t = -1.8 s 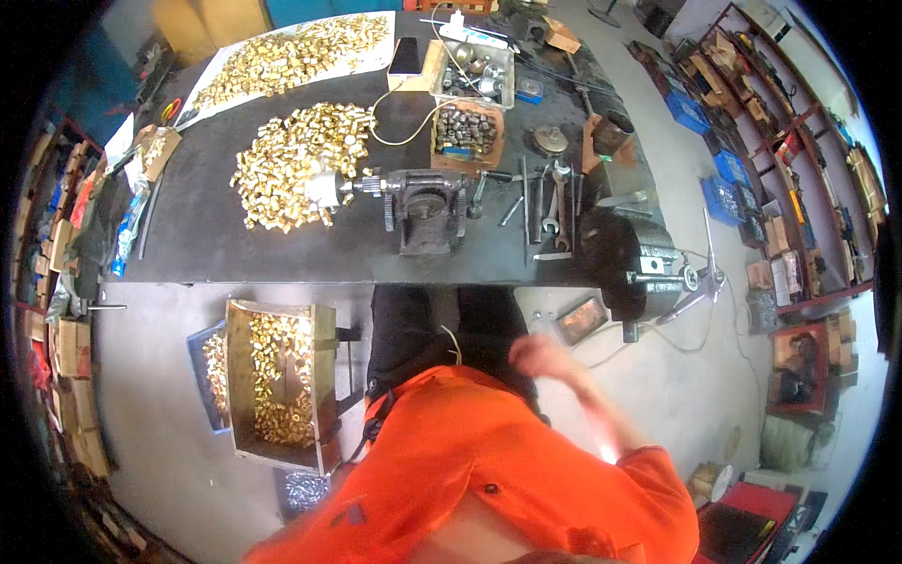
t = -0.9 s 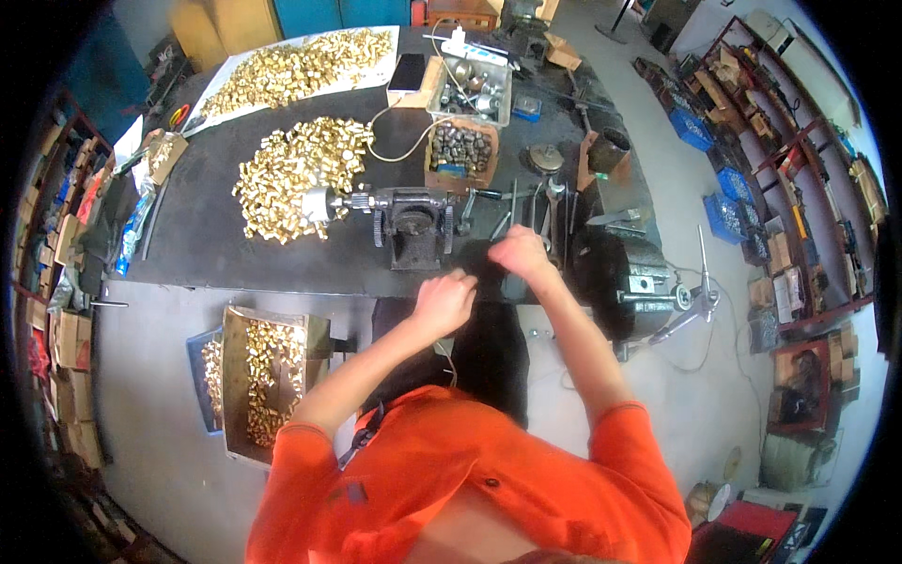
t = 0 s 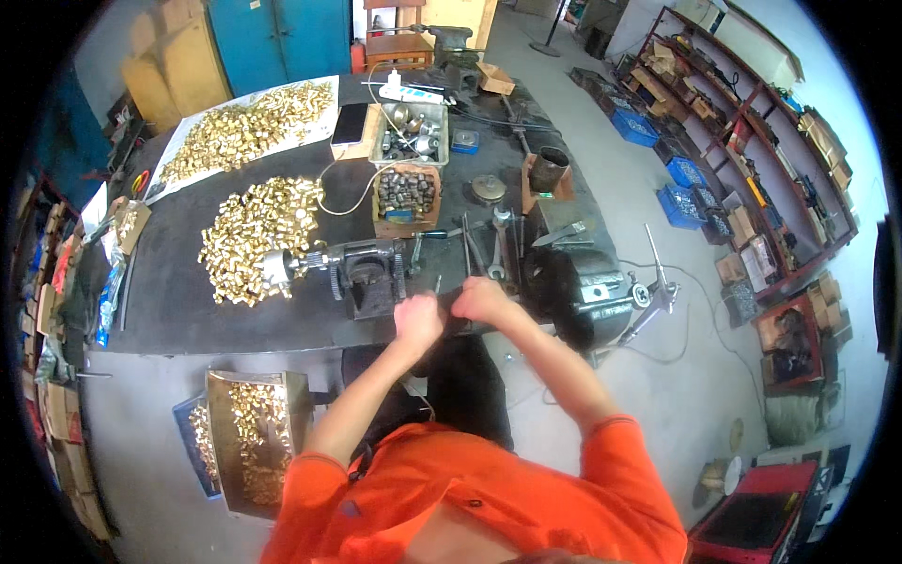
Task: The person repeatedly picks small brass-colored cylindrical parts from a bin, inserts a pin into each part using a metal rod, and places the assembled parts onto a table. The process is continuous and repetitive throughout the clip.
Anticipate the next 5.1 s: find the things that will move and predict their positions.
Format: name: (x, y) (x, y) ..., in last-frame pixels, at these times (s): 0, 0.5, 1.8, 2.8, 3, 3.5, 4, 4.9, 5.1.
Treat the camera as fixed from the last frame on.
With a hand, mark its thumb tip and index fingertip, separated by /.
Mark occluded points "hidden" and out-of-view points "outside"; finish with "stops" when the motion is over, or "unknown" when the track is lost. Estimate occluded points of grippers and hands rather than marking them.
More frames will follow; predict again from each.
long thin metal rod: (468, 259) (461, 287) (349, 378) (311, 428) (310, 427) (327, 429) (347, 426) (301, 421) (306, 421)
short steel pin: (437, 288) (423, 307) (387, 361) hidden hidden (353, 414) (344, 416) (324, 419) (330, 417)
left hand: (437, 312)/(427, 306) (428, 327)/(428, 320) (401, 402)/(413, 385) (281, 426)/(284, 415) (262, 444)/(259, 434) (271, 434)/(263, 427) (264, 436)/(263, 438) (319, 415)/(331, 418) (330, 419)/(332, 413)
right hand: (460, 309)/(466, 302) (472, 347)/(468, 338) (415, 383)/(401, 374) (367, 411)/(380, 399) (367, 413)/(379, 400) (380, 417)/(388, 408) (392, 415)/(399, 409) (357, 431)/(360, 419) (357, 430)/(356, 422)

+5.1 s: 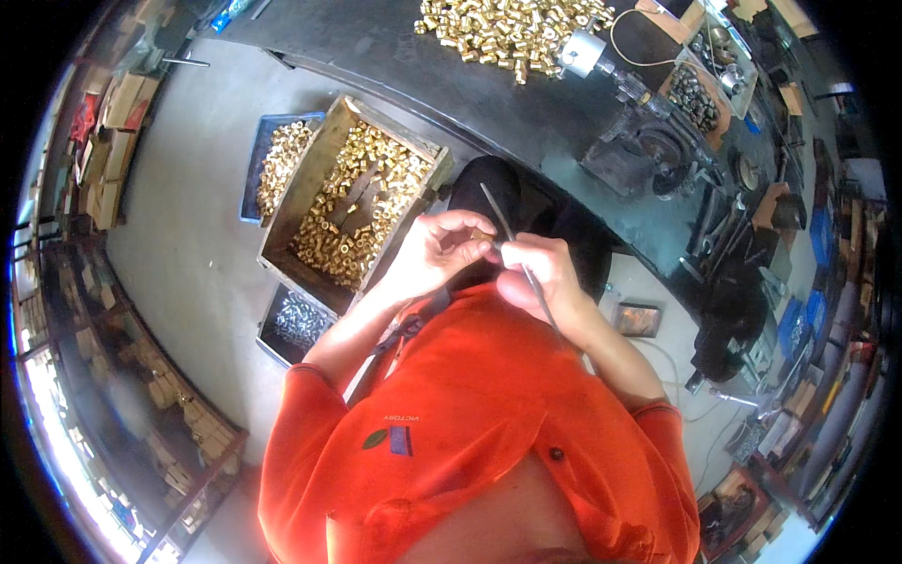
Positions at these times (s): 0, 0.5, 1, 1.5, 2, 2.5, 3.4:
long thin metal rod: (521, 261) (541, 267) (560, 288) (526, 265) (599, 267) (562, 266) (546, 273)
short steel pin: (502, 250) (515, 252) (537, 286) (495, 249) (573, 252) (539, 260) (516, 259)
small brass fitting: (486, 241) (492, 243) (469, 210) (492, 233) hidden hidden hidden
left hand: (489, 245)/(493, 238) (505, 253)/(505, 245) (467, 216)/(471, 199) (491, 237)/(500, 222) (499, 54)/(492, 36) (365, 200)/(362, 199) (428, 214)/(438, 222)
right hand: (505, 276)/(513, 269) (513, 277)/(535, 279) (550, 334)/(575, 317) (506, 278)/(530, 275) (586, 289)/(606, 287) (542, 291)/(572, 288) (515, 298)/(550, 287)

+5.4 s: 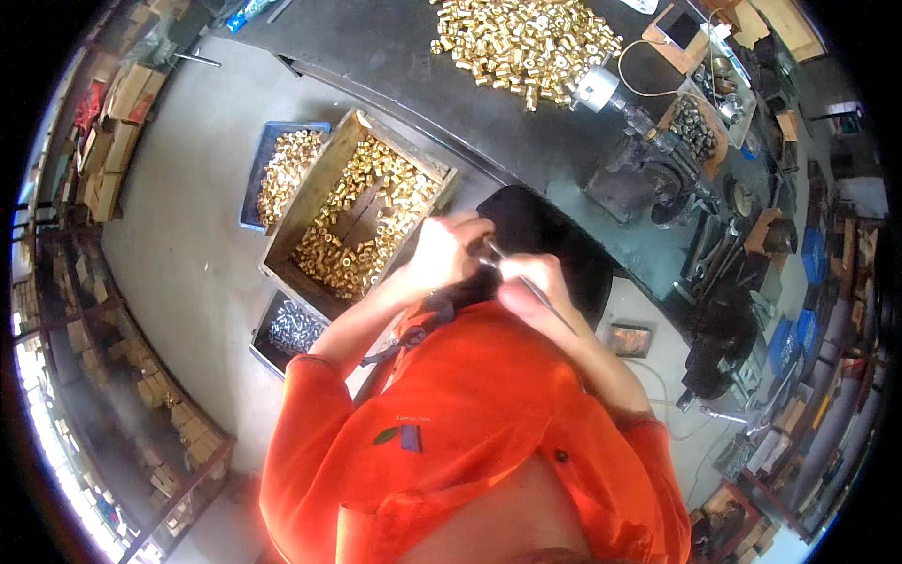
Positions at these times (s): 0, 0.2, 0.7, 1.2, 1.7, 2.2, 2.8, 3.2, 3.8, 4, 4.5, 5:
long thin metal rod: (528, 283) (557, 292) (564, 303) (563, 302) (540, 293) (548, 298) (548, 281) (538, 286) (540, 275) (540, 274) (568, 297) (544, 291)
short steel pin: (490, 262) (534, 284) (541, 292) (540, 292) (521, 289) (527, 291) (518, 265) (511, 268) (523, 260) (521, 259) (542, 281) (504, 272)
small brass fitting: (481, 241) (465, 211) (478, 166) hidden hidden hidden hidden hidden hidden hidden hidden hidden
small brass fitting: hidden hidden hidden hidden hidden hidden (486, 254) (493, 262) (504, 248) (504, 249) (474, 225) (487, 238)
left hand: (480, 250)/(487, 229) (465, 214)/(466, 204) (488, 169)/(481, 162) (483, 26)/(470, 1) (351, 225)/(348, 218) (358, 211)/(353, 208) (475, 236)/(492, 251) (495, 250)/(500, 261) (475, 224)/(467, 202) (486, 235)/(486, 235) (477, 229)/(479, 215) (483, 246)/(493, 226)
right hand: (501, 288)/(522, 286) (539, 310)/(565, 310) (545, 327)/(570, 323) (551, 319)/(570, 321) (531, 321)/(552, 315) (540, 322)/(558, 320) (522, 300)/(551, 293) (519, 301)/(537, 294) (520, 288)/(541, 288) (519, 287)/(539, 288) (545, 317)/(568, 314) (516, 300)/(536, 298)

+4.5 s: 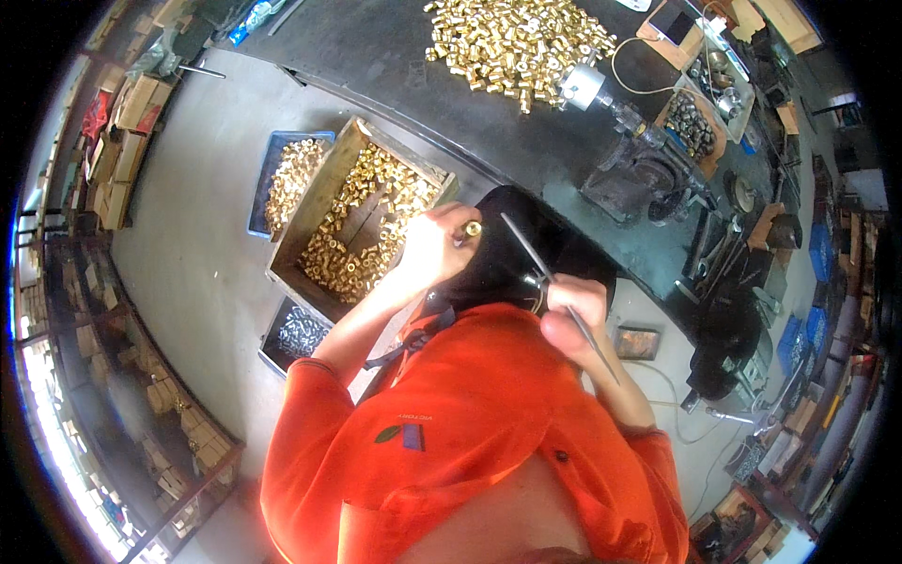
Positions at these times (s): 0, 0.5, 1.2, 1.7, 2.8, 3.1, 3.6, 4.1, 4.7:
long thin metal rod: (562, 299) (539, 293) (551, 299) (525, 267) (534, 283) (539, 283) (540, 287) (543, 286) (536, 282)
short steel pin: (537, 283) (500, 275) (521, 286) (494, 247) (509, 274) (515, 274) (515, 277) (514, 268) (515, 264)
small brass fitting: (472, 230) (485, 243) (465, 208) (501, 236) hidden hidden hidden hidden hidden
small brass fitting: hidden hidden hidden hidden hidden hidden hidden (481, 261) (499, 255)
left hand: (475, 234)/(477, 220) (481, 251)/(490, 231) (465, 216)/(465, 204) (492, 243)/(503, 223) (341, 225)/(341, 217) (358, 202)/(345, 195) (368, 205)/(369, 207) (474, 245)/(487, 264) (502, 262)/(508, 253)
right hand: (539, 318)/(564, 316) (512, 302)/(532, 300) (526, 325)/(556, 317) (509, 274)/(526, 273) (513, 302)/(548, 298) (523, 305)/(550, 302) (521, 306)/(545, 302) (522, 301)/(544, 296) (517, 293)/(532, 292)

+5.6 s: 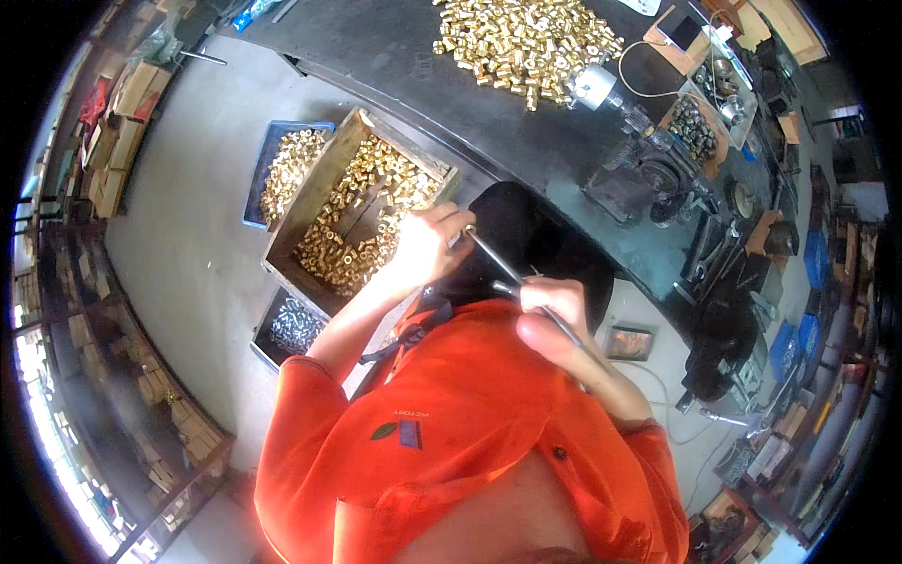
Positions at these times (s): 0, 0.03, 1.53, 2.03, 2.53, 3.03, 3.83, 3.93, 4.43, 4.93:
long thin metal rod: (538, 302) (535, 300) hidden (567, 249) (561, 242) (556, 261) (541, 277) (542, 279) (530, 284) (556, 295)
short steel pin: (509, 290) (506, 289) hidden hidden hidden (535, 256) (510, 260) (510, 262) (507, 264) (529, 279)
small brass fitting: hidden hidden hidden hidden hidden hidden (470, 249) (477, 251) (492, 256) (463, 229)
left hand: (462, 242)/(469, 223) (462, 245)/(470, 224) (513, 67)/(511, 52) (543, 223)/(542, 238) (391, 195)/(402, 187) (364, 208)/(367, 199) (458, 227)/(474, 248) (466, 226)/(482, 255) (496, 261)/(499, 254) (468, 234)/(469, 223)
right hand: (513, 322)/(540, 317) (510, 319)/(538, 315) (572, 265)/(590, 273) (533, 248)/(537, 261) (564, 252)/(576, 269) (539, 270)/(559, 280) (518, 291)/(541, 289) (519, 293)/(543, 291) (507, 293)/(524, 291) (531, 311)/(558, 310)

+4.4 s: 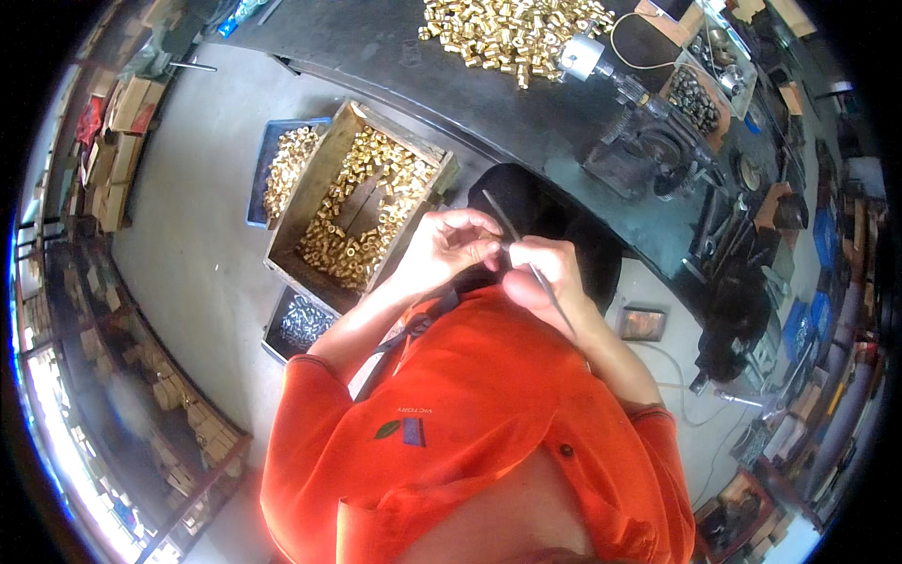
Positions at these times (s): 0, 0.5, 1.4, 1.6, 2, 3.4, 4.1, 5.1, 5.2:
long thin metal rod: (531, 265) (559, 276) (572, 277) (560, 279) (572, 272) (540, 262) (534, 259) (522, 262) (514, 249)
short steel pin: (507, 245) (529, 260) (543, 262) (531, 267) (546, 258) (513, 253) (510, 244) (485, 245) (484, 237)
small brass fitting: (490, 238) (461, 213) (444, 192) (462, 141) hidden hidden hidden hidden hidden
small brass fitting: hidden hidden hidden hidden hidden hidden (495, 239) (483, 222) hidden
left hand: (495, 243)/(498, 235) (467, 218)/(467, 206) (443, 199)/(443, 187) (464, 147)/(462, 136) outside (378, 190)/(385, 189) (498, 234)/(501, 238) (477, 231)/(486, 213) (492, 234)/(498, 218)
right hand: (509, 275)/(526, 273) (533, 293)/(562, 291) (542, 292)/(573, 294) (535, 304)/(566, 296) (559, 282)/(576, 285) (515, 284)/(546, 280) (512, 270)/(531, 270) (498, 270)/(515, 268) (494, 258)/(512, 255)

